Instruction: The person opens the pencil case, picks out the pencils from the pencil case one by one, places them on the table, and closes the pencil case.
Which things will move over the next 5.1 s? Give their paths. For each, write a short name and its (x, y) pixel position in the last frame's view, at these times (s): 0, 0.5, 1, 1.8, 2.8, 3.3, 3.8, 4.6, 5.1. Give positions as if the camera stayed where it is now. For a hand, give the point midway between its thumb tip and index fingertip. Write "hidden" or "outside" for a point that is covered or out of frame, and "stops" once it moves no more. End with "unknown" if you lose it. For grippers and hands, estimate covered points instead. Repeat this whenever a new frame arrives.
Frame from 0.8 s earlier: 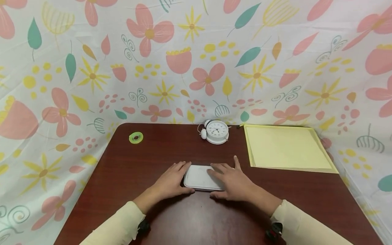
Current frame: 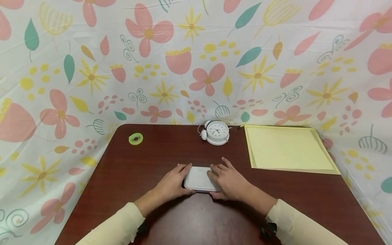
right hand: (215, 183) (215, 182) (215, 176) (224, 156) (222, 173) (222, 174) (223, 175) (219, 175) (218, 175)

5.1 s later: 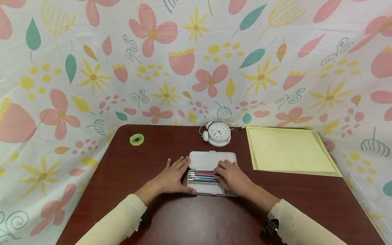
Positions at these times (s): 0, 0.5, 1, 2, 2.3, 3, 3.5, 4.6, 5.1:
red pencil: (211, 173) (211, 172) (211, 172) (252, 172) (262, 175) (264, 175) stops
right hand: (220, 177) (221, 175) (222, 174) (259, 174) (268, 176) (270, 175) (271, 175) (265, 174) (247, 173)

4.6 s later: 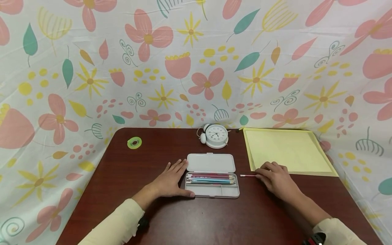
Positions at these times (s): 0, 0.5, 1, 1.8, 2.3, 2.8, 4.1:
right hand: (262, 175) (245, 175) (230, 180) (225, 182) (225, 181) (224, 179) (215, 176)

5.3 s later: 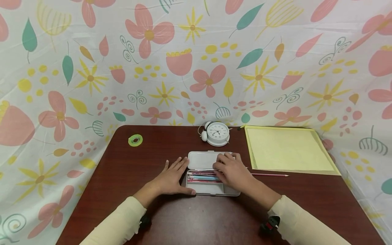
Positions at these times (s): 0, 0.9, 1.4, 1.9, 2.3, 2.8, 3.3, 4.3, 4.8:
silver-grey pencil: (214, 170) (253, 172) (263, 174) stops
right hand: (221, 170) (255, 173) (264, 176) (266, 177) (265, 176) (265, 176) (264, 175) (237, 177) (231, 177)

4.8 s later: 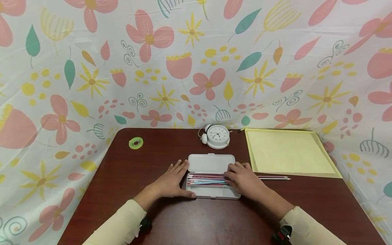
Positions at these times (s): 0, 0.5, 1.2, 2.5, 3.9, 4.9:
pink-red pencil: hidden hidden (211, 176) (211, 175) (229, 170) (252, 174)
right hand: (231, 180) (231, 178) (228, 178) (211, 177) (231, 171) (258, 175)

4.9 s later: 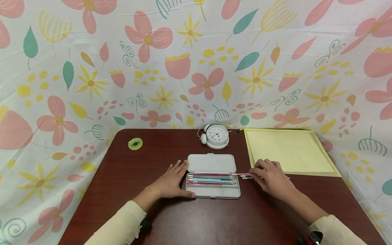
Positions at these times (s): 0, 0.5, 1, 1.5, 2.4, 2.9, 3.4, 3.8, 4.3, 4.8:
pink-red pencil: (252, 174) (261, 177) (263, 176) stops
right hand: (257, 175) (262, 178) (265, 180) (265, 180) (265, 180) (255, 180) (238, 180) (232, 180) (231, 180) (229, 182)

